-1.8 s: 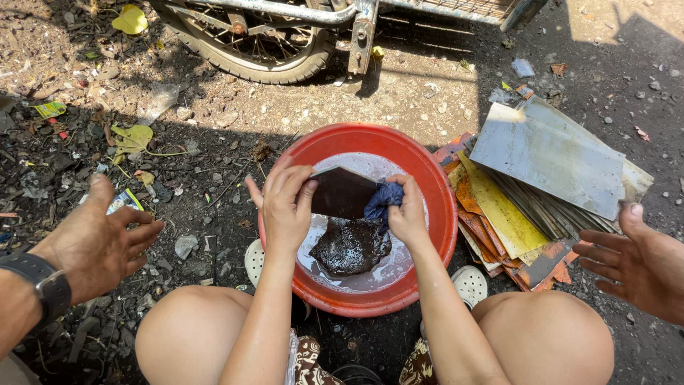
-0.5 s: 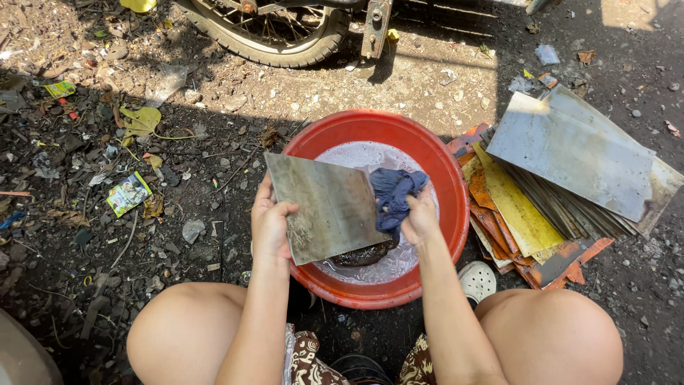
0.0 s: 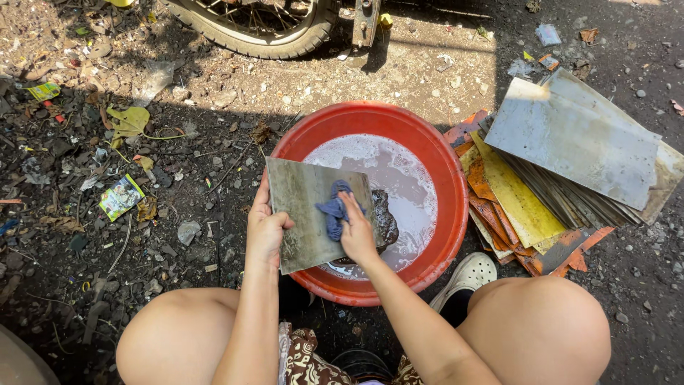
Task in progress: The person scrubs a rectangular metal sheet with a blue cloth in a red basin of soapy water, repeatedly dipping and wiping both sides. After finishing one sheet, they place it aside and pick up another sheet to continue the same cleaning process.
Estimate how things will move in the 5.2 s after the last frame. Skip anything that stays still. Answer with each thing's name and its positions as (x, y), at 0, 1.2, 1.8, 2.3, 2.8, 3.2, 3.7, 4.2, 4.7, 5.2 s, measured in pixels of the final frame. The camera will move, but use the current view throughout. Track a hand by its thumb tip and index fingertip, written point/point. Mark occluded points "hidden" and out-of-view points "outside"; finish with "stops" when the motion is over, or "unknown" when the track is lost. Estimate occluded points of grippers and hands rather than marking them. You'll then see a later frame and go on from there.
rectangular gray metal sheet: (315, 212) (334, 210) (329, 206) (328, 211) (327, 208) (329, 199) (319, 208) (321, 205) (326, 194) (337, 192)
blue cloth: (335, 209) (379, 193) (340, 179) (414, 199) (405, 239) (384, 185) (338, 184) (377, 200) (404, 175) (328, 180)
left hand: (287, 216)/(271, 167) (309, 221)/(305, 169) (305, 215)/(301, 161) (291, 219)/(280, 168) (288, 216)/(275, 166) (303, 195)/(290, 152) (296, 204)/(287, 158) (301, 210)/(290, 163) (295, 201)/(280, 150) (323, 182)/(320, 147)
right hand: (347, 223)/(341, 195) (380, 202)/(387, 180) (352, 196)/(347, 162) (422, 211)/(419, 189) (406, 240)/(415, 233) (389, 182)/(388, 176) (317, 203)/(316, 190) (364, 196)/(369, 180) (425, 161)/(418, 151) (338, 173)/(330, 155)

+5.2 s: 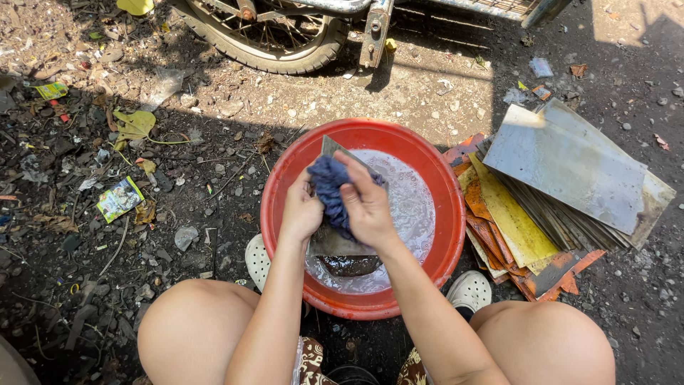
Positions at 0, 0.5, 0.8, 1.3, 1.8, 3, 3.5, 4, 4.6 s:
rectangular gray metal sheet: (342, 203) (344, 200) (353, 198) (352, 203) (360, 208) (360, 209) (379, 198) (390, 192) (373, 198)
blue cloth: (336, 190) (349, 192) (346, 195) (366, 176) (373, 181) (419, 206) (432, 162) (369, 159) (411, 149)
left hand: (329, 192)/(327, 159) (336, 205)/(334, 161) (331, 200)/(334, 159) (339, 213)/(353, 164) (342, 219)/(358, 167) (302, 213)/(297, 200) (343, 220)/(341, 211) (364, 193)/(367, 182) (356, 194)/(355, 178)
right hand: (346, 185)/(339, 166) (370, 172)/(371, 155) (341, 200)/(336, 177) (379, 153)/(383, 131) (392, 148)/(391, 138) (450, 174)/(442, 174) (421, 149)/(437, 139) (346, 179)/(356, 157) (408, 125)/(421, 120)

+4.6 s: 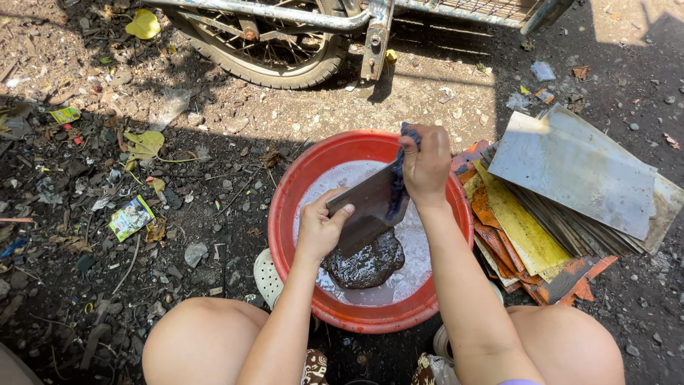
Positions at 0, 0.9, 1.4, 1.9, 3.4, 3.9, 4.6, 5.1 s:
rectangular gray metal sheet: (369, 210) (368, 199) (365, 191) (371, 204) (362, 202) (357, 206) (352, 199) (334, 199)
blue cloth: (404, 160) (415, 239) (407, 243) (389, 170) (395, 167) (382, 172) (377, 205) (395, 227)
left hand: (352, 206)/(350, 190) (337, 196)/(339, 192) (334, 179)/(338, 171) (356, 192)/(367, 163) (345, 202)/(355, 171) (339, 203)/(348, 172) (332, 200)/(337, 168) (297, 197)/(298, 175)
right hand: (399, 137)/(412, 132) (405, 251)/(408, 230) (407, 236)/(415, 230) (404, 178)/(418, 157) (399, 150)/(421, 135) (383, 168)/(399, 154) (380, 196)/(396, 183) (402, 222)/(408, 208)

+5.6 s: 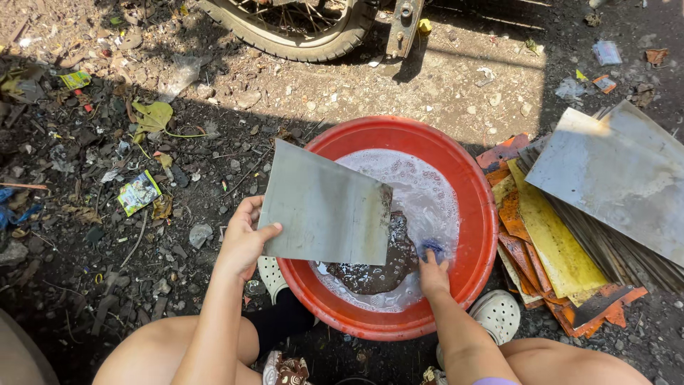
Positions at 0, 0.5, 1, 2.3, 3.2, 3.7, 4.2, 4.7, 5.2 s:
rectangular gray metal sheet: (326, 209) (347, 221) (345, 224) (345, 233) (345, 232) (345, 230) (345, 226) (349, 232) (342, 227)
blue cloth: (432, 251) (427, 203) (355, 196) (400, 209) (403, 200) (375, 233) (402, 202) (409, 213) (393, 214)
left hand: (280, 223)/(272, 196) (307, 217)/(296, 188) (321, 229)/(293, 188) (325, 234)/(301, 215) (324, 236)/(299, 219) (321, 230)/(300, 212) (320, 234)/(300, 217) (321, 234)/(300, 218) (303, 220)/(300, 206)
right hand: (426, 273)/(418, 251) (437, 209)/(446, 185) (349, 214)/(360, 190) (398, 210)/(406, 201) (404, 204)/(412, 194) (372, 240)/(381, 226) (402, 206)/(409, 196) (409, 217)/(412, 207) (413, 277)/(425, 251)

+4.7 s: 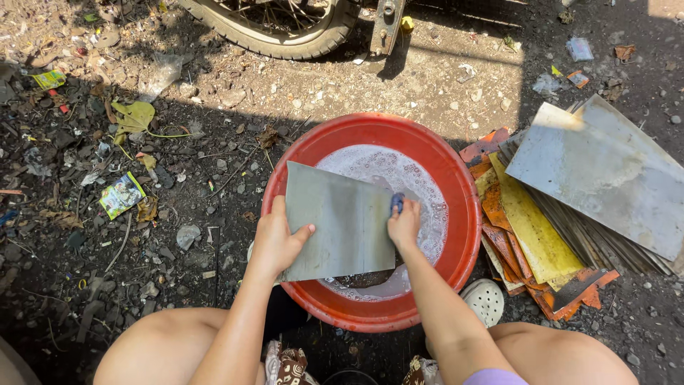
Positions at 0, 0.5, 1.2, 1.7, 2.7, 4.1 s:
rectangular gray metal sheet: (339, 224) (332, 219) (340, 211) (346, 211) (357, 209) (345, 190)
blue cloth: (397, 203) (381, 205) (344, 208) (322, 232) (413, 197) (424, 231)
left hand: (312, 226)/(290, 211) (293, 213)/(289, 199) (315, 176)/(327, 165) (309, 182)/(318, 174) (333, 196)/(336, 179) (296, 192)/(286, 172)
right hand: (396, 207)/(399, 197) (402, 266)/(412, 240) (363, 219)/(359, 177) (326, 260)/(313, 234) (405, 213)/(417, 172) (419, 227)/(445, 219)

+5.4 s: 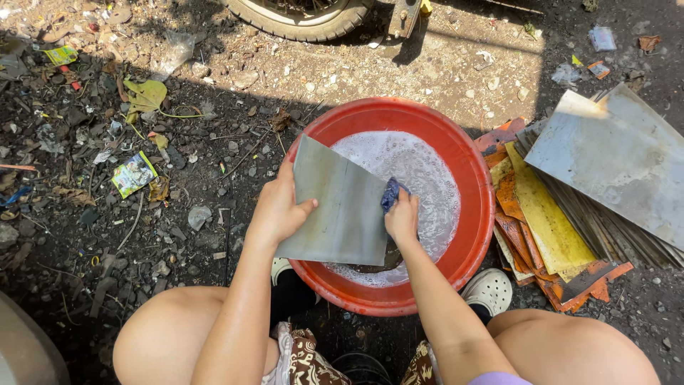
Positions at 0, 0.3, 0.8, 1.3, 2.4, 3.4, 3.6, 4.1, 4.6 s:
rectangular gray metal sheet: (336, 205) (336, 203) (338, 200) (341, 207) (339, 203) (371, 213) (368, 208) (366, 214) (363, 218)
blue cloth: (391, 194) (394, 215) (396, 203) (344, 171) (392, 200) (388, 143) (395, 165) (384, 188) (391, 188)
left hand: (315, 201)/(295, 151) (312, 200)/(292, 160) (320, 196)/(302, 173) (322, 199)/(305, 176) (322, 197)/(308, 175) (366, 214)/(376, 143) (368, 218)/(380, 142) (362, 220)/(378, 150) (356, 221)/(370, 151)
right hand: (396, 200)/(399, 183) (386, 221)/(393, 215) (395, 206)/(399, 198) (342, 174)/(348, 157) (394, 205)/(402, 197) (392, 147)/(399, 124) (398, 169)/(402, 156) (382, 199)/(392, 179) (396, 188)/(405, 176)

